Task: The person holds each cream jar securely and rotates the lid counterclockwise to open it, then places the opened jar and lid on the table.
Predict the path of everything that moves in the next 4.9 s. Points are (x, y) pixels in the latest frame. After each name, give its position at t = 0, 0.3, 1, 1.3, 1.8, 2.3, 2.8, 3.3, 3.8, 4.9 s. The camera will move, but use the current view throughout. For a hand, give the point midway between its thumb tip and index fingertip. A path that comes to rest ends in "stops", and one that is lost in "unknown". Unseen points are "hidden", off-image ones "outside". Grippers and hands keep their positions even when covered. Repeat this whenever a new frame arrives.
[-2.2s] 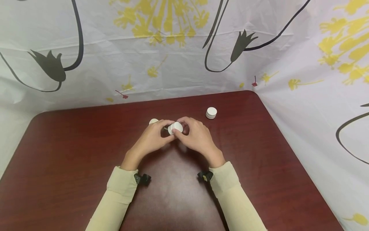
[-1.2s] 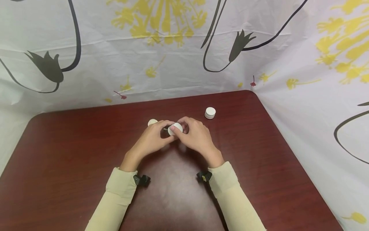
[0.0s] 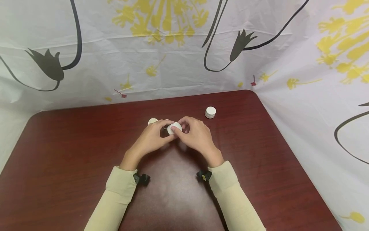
small white cream jar: (171, 130) (171, 131) (160, 131) (152, 135) (149, 137) (151, 138) stops
round white jar lid: (176, 128) (176, 128) (169, 129) (164, 134) (161, 137) stops
left hand: (180, 131) (179, 130) (167, 132) (157, 136) (156, 138) (156, 138) (156, 139) (162, 131) (182, 121) (199, 117)
right hand: (179, 127) (178, 128) (173, 129) (167, 135) (163, 137) (166, 138) (167, 140) (176, 129) (195, 115) (209, 110)

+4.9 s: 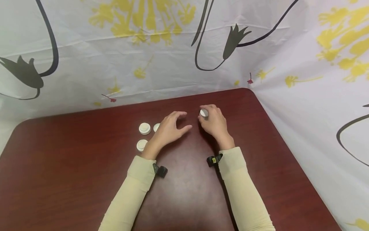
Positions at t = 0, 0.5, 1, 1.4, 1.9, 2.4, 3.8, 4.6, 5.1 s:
small white cream jar: (204, 116) (203, 116) (202, 116) (202, 116) (199, 117) (195, 118) (162, 135) stops
round white jar lid: (204, 112) (204, 113) (204, 113) (205, 113) (202, 115) (199, 116) (166, 132) stops
left hand: (192, 120) (195, 117) (201, 114) (204, 116) (204, 117) (201, 118) (169, 135) stops
right hand: (203, 112) (204, 112) (205, 112) (205, 112) (203, 112) (200, 114) (168, 132) stops

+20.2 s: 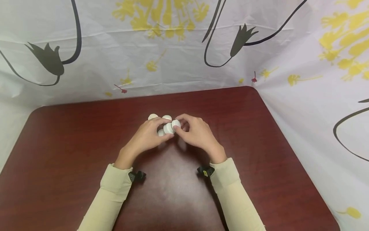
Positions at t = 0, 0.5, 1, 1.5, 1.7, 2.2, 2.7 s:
small white cream jar: (169, 129) (169, 130) (168, 135) (161, 144) (160, 148) stops
round white jar lid: (176, 125) (179, 128) (180, 132) (175, 142) (175, 144) stops
left hand: (175, 129) (174, 131) (174, 138) (168, 145) (167, 149) stops
right hand: (178, 125) (181, 128) (181, 133) (177, 142) (177, 145) (177, 149) (177, 149)

